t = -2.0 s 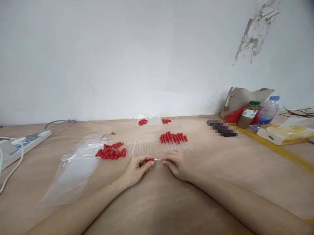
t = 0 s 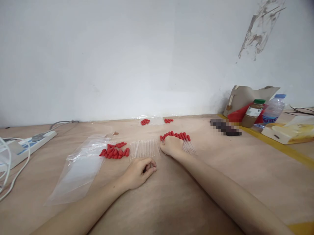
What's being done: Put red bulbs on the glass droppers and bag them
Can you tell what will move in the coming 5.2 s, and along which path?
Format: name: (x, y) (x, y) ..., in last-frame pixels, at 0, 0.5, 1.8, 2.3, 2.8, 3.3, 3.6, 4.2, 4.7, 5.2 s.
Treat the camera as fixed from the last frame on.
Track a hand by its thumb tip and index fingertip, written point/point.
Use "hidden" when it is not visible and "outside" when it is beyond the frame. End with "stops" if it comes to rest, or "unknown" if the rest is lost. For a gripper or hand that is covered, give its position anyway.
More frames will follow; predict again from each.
red rubber bulb: hidden hidden hidden hidden (121, 140) (123, 138) (146, 153) (150, 160) (152, 166) (151, 166)
clear glass dropper tube: hidden hidden hidden (155, 147) (176, 144) (176, 146) (169, 150) (161, 158) (161, 164) (161, 164)
left hand: (155, 168)/(155, 170) (156, 168)/(155, 170) (155, 168)/(155, 170) (156, 168)/(154, 171) (126, 142)/(124, 141) (129, 138)/(127, 139) (146, 154)/(147, 155) (152, 162)/(155, 160) (153, 166)/(158, 168) (154, 167)/(156, 168)
right hand: (161, 141)/(166, 142) (159, 142)/(162, 143) (161, 141)/(163, 142) (157, 144)/(159, 145) (181, 148)/(180, 149) (183, 150)/(178, 149) (174, 150)/(170, 151) (167, 160)/(163, 160) (167, 161)/(161, 163) (169, 164)/(163, 166)

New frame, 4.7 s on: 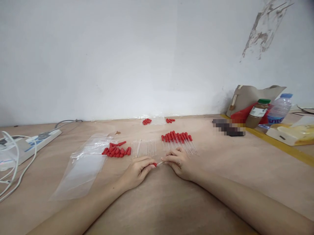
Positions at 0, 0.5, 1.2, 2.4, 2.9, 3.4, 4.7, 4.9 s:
red rubber bulb: (154, 164) (152, 164) (152, 167) (164, 135) (164, 135) hidden hidden hidden
clear glass dropper tube: (162, 163) (162, 163) (161, 167) (166, 143) hidden hidden hidden hidden
left hand: (154, 165)/(159, 166) (156, 166)/(157, 167) (156, 168)/(157, 169) (154, 170)/(148, 173) (154, 169)/(147, 173) (138, 144)/(136, 147) (156, 162)/(157, 162) (156, 163)/(159, 165)
right hand: (168, 160)/(162, 162) (170, 163)/(164, 165) (162, 166)/(162, 172) (165, 139)/(168, 141) (153, 146)/(156, 137) unknown

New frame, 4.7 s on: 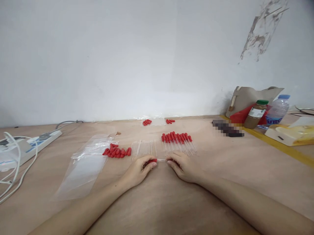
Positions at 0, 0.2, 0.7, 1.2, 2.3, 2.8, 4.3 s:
red rubber bulb: (153, 161) (154, 163) (154, 167) (154, 169) (159, 135) stops
clear glass dropper tube: (163, 160) (163, 162) (163, 166) (163, 169) (161, 144) (161, 146) (159, 148)
left hand: (156, 163)/(157, 164) (156, 164)/(159, 166) (158, 169)/(160, 171) (158, 171)/(159, 172) (152, 168)/(151, 171) (152, 167)/(151, 170) (140, 155)/(141, 154)
right hand: (170, 162)/(167, 163) (170, 163)/(165, 164) (170, 165)/(166, 167) (166, 167)/(167, 174) (161, 141)/(162, 142) (160, 141)/(163, 141) (180, 155)/(177, 154)

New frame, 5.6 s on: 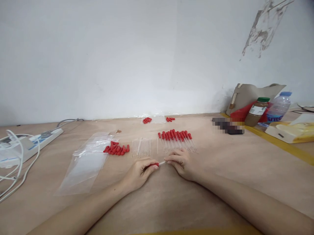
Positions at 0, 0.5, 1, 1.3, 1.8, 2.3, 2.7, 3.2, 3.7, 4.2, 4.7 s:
red rubber bulb: (155, 164) (154, 169) (160, 153) (163, 131) (163, 135) hidden hidden hidden hidden hidden hidden
clear glass dropper tube: (164, 163) (164, 167) (170, 157) (167, 140) (164, 143) hidden hidden hidden hidden hidden hidden
red rubber bulb: hidden hidden hidden hidden hidden hidden hidden hidden hidden (128, 137) (142, 145)
clear glass dropper tube: hidden hidden hidden hidden hidden (156, 145) (168, 144) (180, 146) (182, 147) (180, 145) (175, 148)
pile of red rubber bulbs: (117, 149) (117, 149) (117, 149) (117, 149) (117, 149) (117, 149) (121, 147) (134, 145) stops
clear plastic zip bags: (86, 164) (86, 164) (86, 164) (86, 164) (86, 164) (86, 164) (86, 164) (93, 155) (96, 154) stops
left hand: (158, 165)/(161, 167) (158, 170)/(160, 172) (153, 164)/(154, 159) (154, 166)/(153, 170) (153, 166)/(153, 169) (141, 148)/(137, 151) (126, 142)/(124, 140) (141, 142)/(139, 142) (142, 140)/(143, 136) (136, 138)/(134, 139) (140, 143)/(139, 143)
right hand: (170, 161)/(164, 162) (169, 166)/(166, 170) (173, 157)/(173, 162) (166, 139)/(168, 144) (162, 138)/(166, 138) (157, 143)/(159, 143) (169, 144)/(171, 147) (181, 149)/(184, 152) (182, 149)/(184, 153) (182, 148)/(179, 142) (179, 148)/(176, 149)

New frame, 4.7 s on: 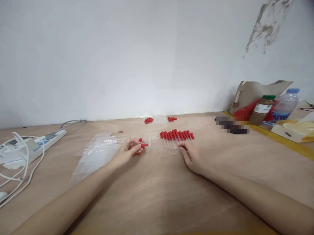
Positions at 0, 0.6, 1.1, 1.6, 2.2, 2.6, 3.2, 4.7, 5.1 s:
red rubber bulb: (144, 146) (153, 152) (153, 155) (154, 161) (154, 164) (155, 164) (184, 134) hidden hidden
clear glass dropper tube: (177, 148) (162, 152) (162, 156) (163, 160) (164, 163) (162, 163) (188, 142) hidden hidden
red rubber bulb: hidden hidden hidden hidden hidden hidden hidden (132, 131) (153, 160)
clear glass dropper tube: hidden hidden hidden hidden hidden hidden hidden (151, 138) (168, 148)
left hand: (142, 143)/(140, 144) (155, 155)/(156, 153) (156, 158)/(158, 156) (158, 162)/(160, 162) (159, 165)/(161, 164) (155, 165)/(161, 161) (156, 168)/(151, 172) (136, 131)/(134, 130) (158, 161)/(154, 159)
right hand: (182, 149)/(178, 149) (169, 155)/(165, 156) (168, 158)/(164, 161) (169, 159)/(165, 161) (166, 162)/(166, 168) (166, 164)/(166, 165) (181, 136)/(186, 143) (152, 136)/(155, 138) (174, 150)/(169, 149)

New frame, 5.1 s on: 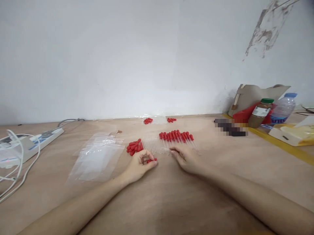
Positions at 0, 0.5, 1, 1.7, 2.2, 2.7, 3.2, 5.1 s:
red rubber bulb: (152, 161) (155, 160) (154, 160) (155, 167) (154, 165) (182, 127) (187, 136) hidden
clear glass dropper tube: (167, 149) (164, 159) (163, 162) (165, 165) (163, 164) (187, 135) (191, 144) hidden
left hand: (158, 162)/(153, 160) (157, 162)/(156, 157) (157, 162)/(158, 162) (159, 168)/(160, 168) (157, 167)/(161, 165) (153, 164)/(153, 165) (154, 166)/(155, 166) (142, 134)/(137, 136)
right hand: (173, 151)/(168, 150) (172, 161)/(165, 159) (169, 166)/(162, 165) (171, 166)/(167, 169) (166, 165)/(164, 171) (185, 135)/(189, 140) (183, 139)/(190, 143) (169, 141)/(173, 146)

